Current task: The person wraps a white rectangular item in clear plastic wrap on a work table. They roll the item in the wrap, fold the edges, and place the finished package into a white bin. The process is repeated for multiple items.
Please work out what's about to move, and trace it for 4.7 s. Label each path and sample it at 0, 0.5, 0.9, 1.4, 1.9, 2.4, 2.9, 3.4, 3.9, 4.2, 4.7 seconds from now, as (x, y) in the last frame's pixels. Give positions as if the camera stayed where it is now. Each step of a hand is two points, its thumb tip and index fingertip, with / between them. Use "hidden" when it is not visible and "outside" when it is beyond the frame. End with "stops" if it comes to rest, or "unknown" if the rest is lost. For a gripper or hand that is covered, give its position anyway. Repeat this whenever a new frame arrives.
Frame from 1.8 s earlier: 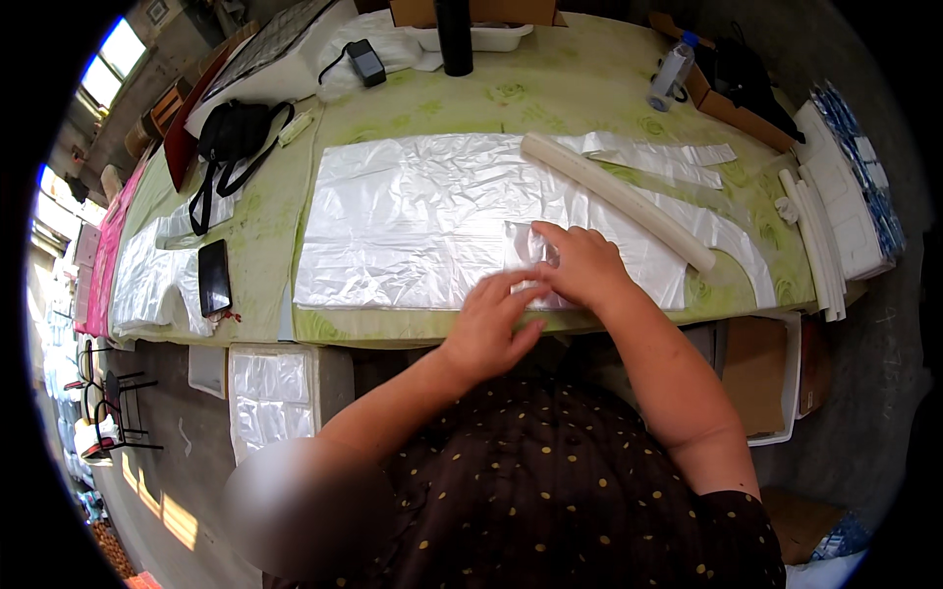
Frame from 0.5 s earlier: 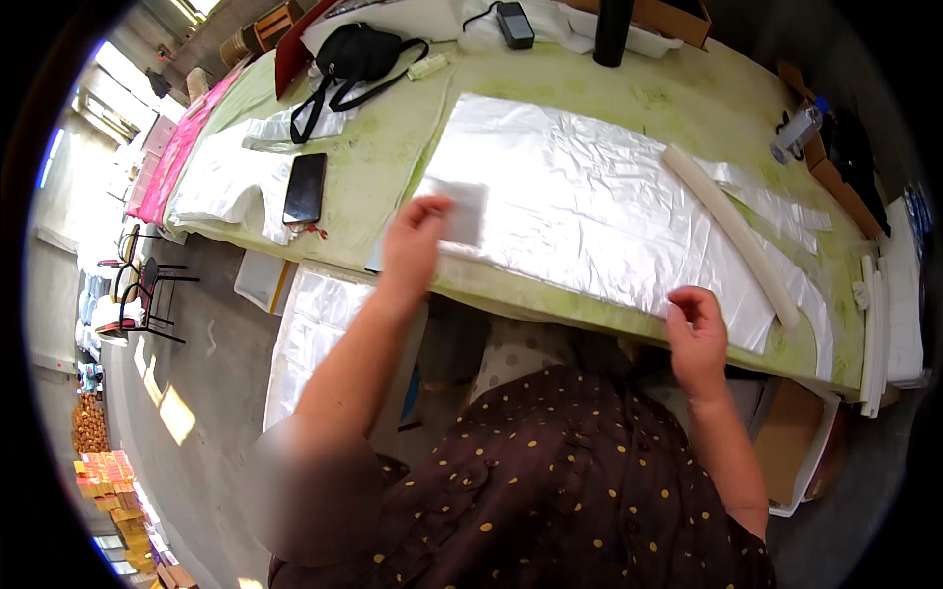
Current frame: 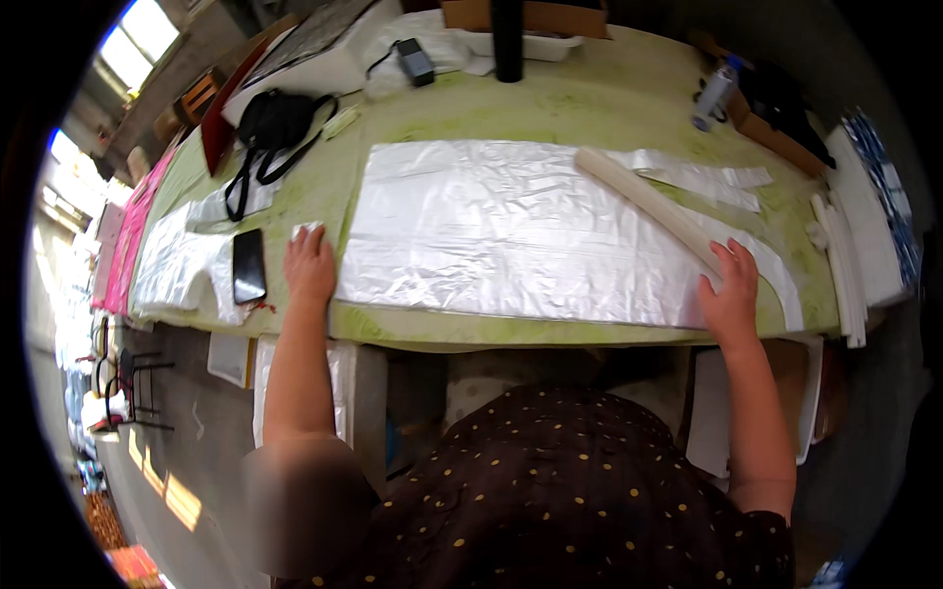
long off-white tube: (656, 206) (654, 244) (643, 251) (635, 259) (635, 259) (635, 259) (635, 259) (635, 259) (635, 259) (635, 259) (613, 260)
thin white plastic apron: (508, 231) (508, 231) (508, 231) (508, 231) (521, 232) (525, 232) (538, 232) (548, 240) (551, 236) (556, 230) (542, 230)
left hand: (326, 246)/(320, 226) (333, 242)/(308, 223) (340, 214)/(312, 186) (689, 299)/(695, 274) (682, 275)/(675, 269) (677, 276)/(670, 272) (690, 284)/(679, 267) (709, 214)/(702, 212) (467, 210)/(452, 188) (588, 263)/(594, 230) (599, 257)/(606, 217)
right hand: (709, 277)/(716, 248) (672, 317)/(682, 274) (635, 321)/(656, 278) (659, 335)/(654, 318) (707, 344)/(711, 328) (686, 333)/(689, 324) (722, 255)/(747, 226) (706, 260)/(717, 225) (748, 250)/(762, 239) (759, 277)/(760, 265) (608, 339)/(605, 314)

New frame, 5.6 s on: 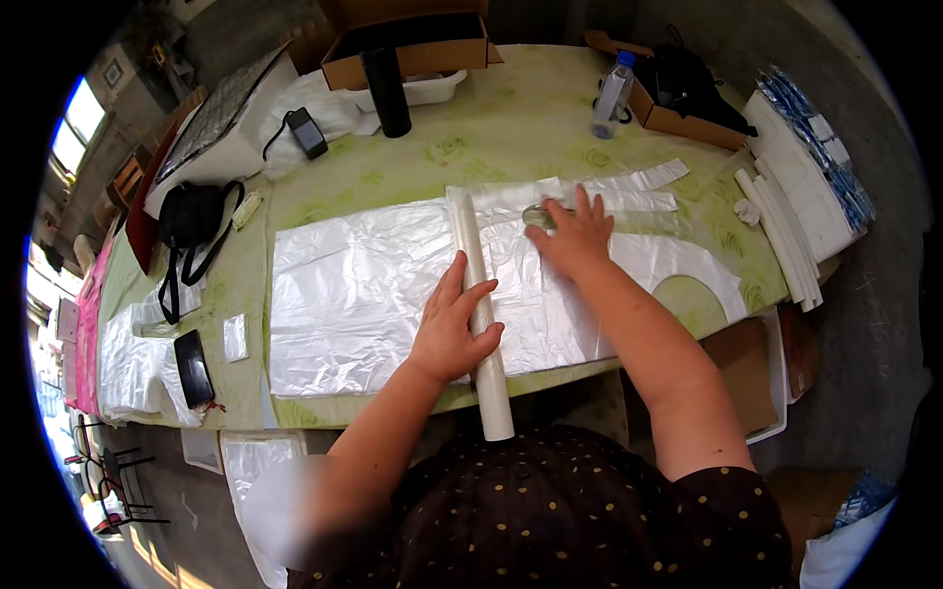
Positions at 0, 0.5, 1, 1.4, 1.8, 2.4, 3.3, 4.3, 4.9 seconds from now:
long off-white tube: (480, 306) (478, 310) (478, 313) (431, 318) (357, 326) (291, 310) (459, 326) (471, 347) (464, 339)
thin white plastic apron: (427, 292) (424, 295) (407, 290) (383, 299) (341, 296) (292, 283) (448, 294) (464, 334) (460, 328)
left hand: (494, 329)/(490, 285) (469, 309)/(457, 259) (496, 317)/(505, 297) (469, 365)/(472, 331) (373, 348)/(364, 305) (320, 310)/(277, 281) (478, 316)/(442, 268) (464, 297)/(462, 294) (401, 245)/(381, 227)
right hand: (533, 232)/(550, 203) (482, 310)/(490, 244) (468, 346)/(459, 331) (525, 407)/(515, 397) (521, 412)/(513, 406) (539, 414)/(532, 407) (492, 430)/(496, 354) (521, 434)/(521, 360) (529, 434)/(520, 368)

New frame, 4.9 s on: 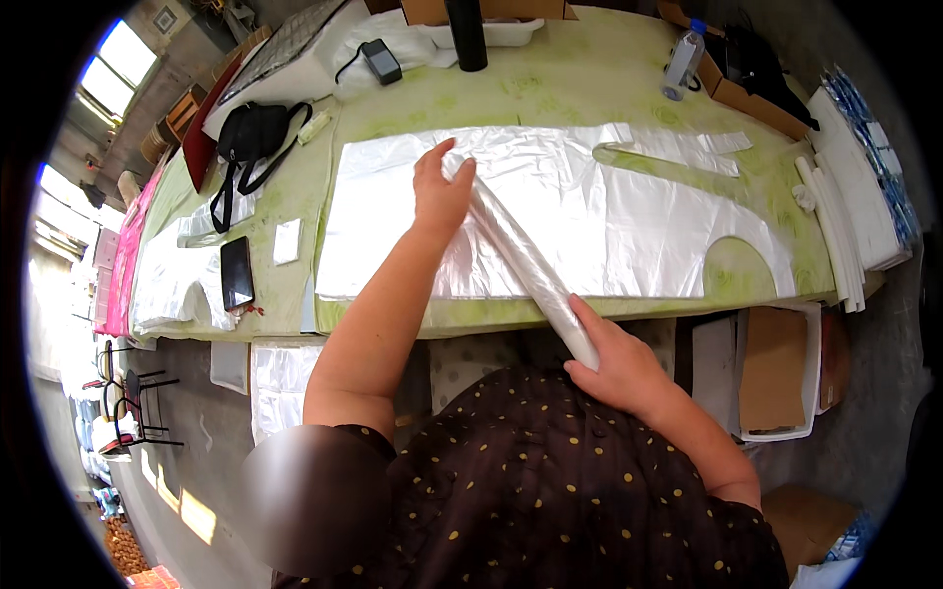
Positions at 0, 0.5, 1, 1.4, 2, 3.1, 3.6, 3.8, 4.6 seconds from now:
long off-white tube: (525, 258) (531, 266) (587, 317) (655, 389) (568, 248) (636, 278) (661, 205) stops
thin white plastic apron: (520, 252) (522, 254) (526, 252) (517, 241) (528, 284) (531, 275) (527, 270) (526, 268) (526, 241)
left hand: (472, 164)/(453, 147) (457, 168)/(457, 173) (456, 185)/(451, 187) (448, 170)/(438, 154) (511, 339)/(537, 283) (518, 326)/(534, 266) (519, 306)/(536, 273) (520, 304)/(531, 266) (530, 271)/(514, 214)
right hand: (574, 366)/(576, 295) (580, 374)/(587, 301) (648, 423)/(656, 363) (700, 455)/(702, 426) (662, 296)/(665, 261) (716, 300)/(714, 264) (596, 306)/(588, 263) (557, 293)/(551, 277) (547, 256)/(554, 242)

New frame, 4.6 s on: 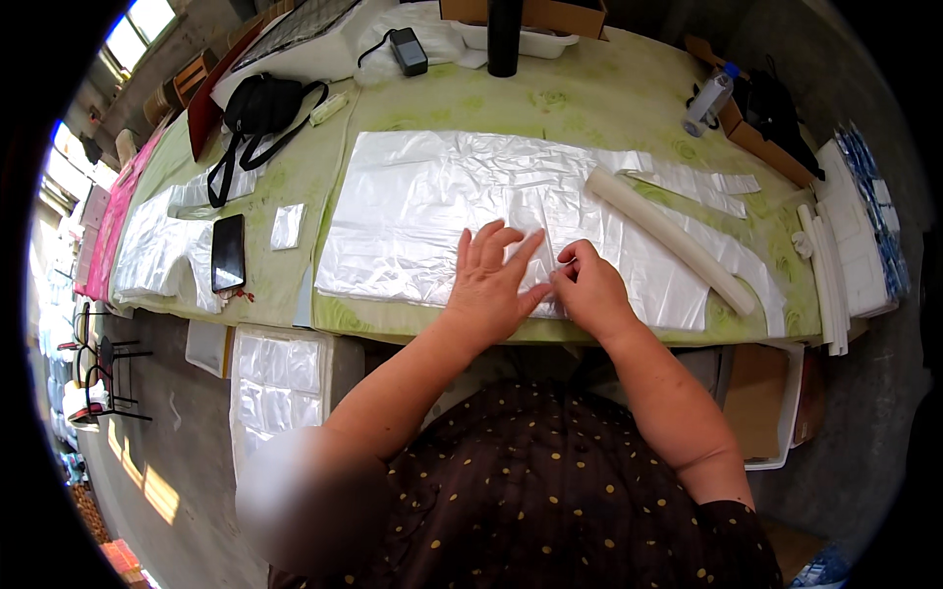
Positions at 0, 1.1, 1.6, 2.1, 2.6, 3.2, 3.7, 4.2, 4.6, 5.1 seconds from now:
long off-white tube: (675, 239) (675, 239) (675, 239) (675, 239) (675, 239) (675, 239) (675, 239) (675, 239) (675, 239) (655, 251)
thin white plastic apron: (539, 258) (543, 303) (551, 275) (548, 281) (543, 276) (539, 369) (419, 305) (289, 222) (283, 223) (292, 224)
left hand: (541, 289)/(533, 230) (509, 322)/(535, 284) (518, 293)/(515, 270) (552, 312)/(551, 257) (535, 382)/(537, 354) (529, 354)/(530, 340) (403, 307)/(378, 259) (289, 213)/(268, 195) (297, 214)/(258, 193) (559, 280)/(563, 220)
right hand: (557, 275)/(565, 261) (565, 362)/(563, 322) (557, 291)/(572, 260) (555, 281)/(571, 242) (555, 286)/(555, 257) (553, 351)/(554, 330) (563, 348)/(565, 325) (560, 361)/(558, 349) (631, 320)/(636, 304) (671, 308)/(684, 267)

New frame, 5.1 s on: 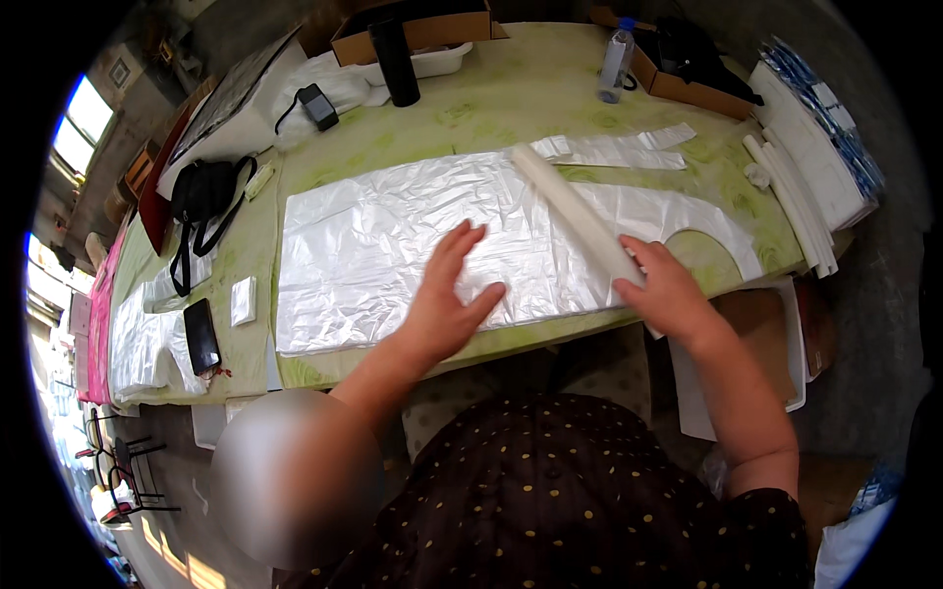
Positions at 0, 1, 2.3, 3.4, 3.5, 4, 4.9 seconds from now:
long off-white tube: (589, 231) (553, 267) (553, 267) (553, 267) (553, 267) (541, 272) (475, 280)
thin white plastic apron: (457, 243) (484, 252) (480, 243) (467, 250) (473, 250) (449, 249) (419, 257)
left hand: (492, 289)/(479, 230) (625, 292)/(617, 274) (438, 207)/(425, 192) (459, 218)/(454, 209) (471, 207)/(465, 192) (516, 252)/(516, 229) (483, 291)/(497, 259)
right hand: (622, 284)/(626, 238) (648, 333)/(643, 322) (633, 234)/(643, 210) (596, 294)/(591, 279) (595, 295)/(590, 280) (550, 305)/(545, 288) (527, 192)/(541, 163)

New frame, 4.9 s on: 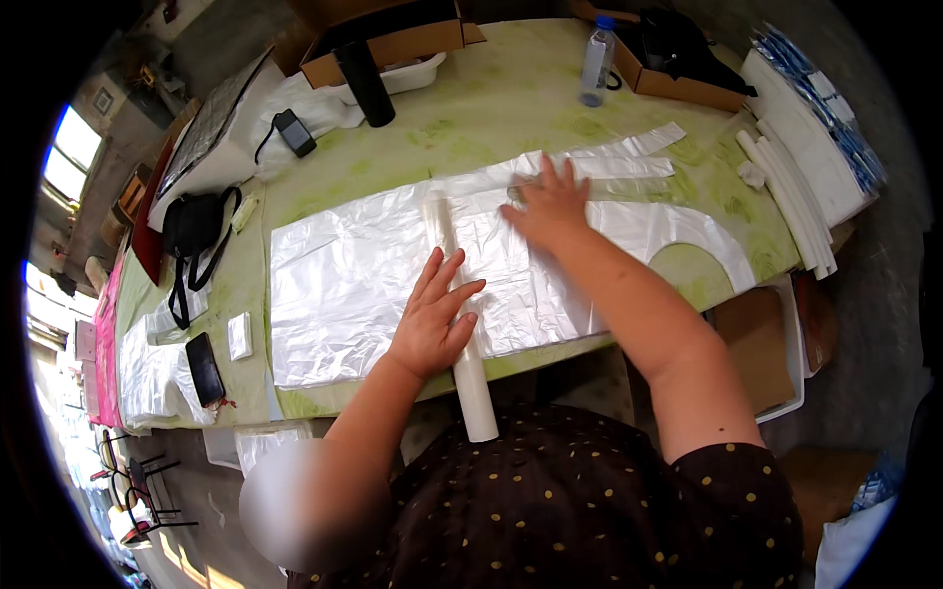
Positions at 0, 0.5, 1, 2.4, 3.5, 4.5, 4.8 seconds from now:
long off-white tube: (458, 309) (462, 314) (460, 313) (310, 316) (412, 314) (489, 329) (499, 331)
thin white plastic apron: (405, 283) (411, 289) (397, 291) (309, 289) (394, 269) (480, 314) (490, 318)
left hand: (466, 319)/(479, 286) (472, 316)/(483, 286) (459, 314)/(433, 260) (341, 334)/(298, 300) (409, 296)/(427, 294) (401, 237)/(394, 232) (398, 237)/(400, 244)
right hand: (510, 210)/(524, 176) (658, 206)/(673, 173) (467, 321)/(445, 280) (523, 412)/(512, 408) (459, 440)/(456, 348) (573, 438)/(544, 381) (580, 435)/(569, 365)

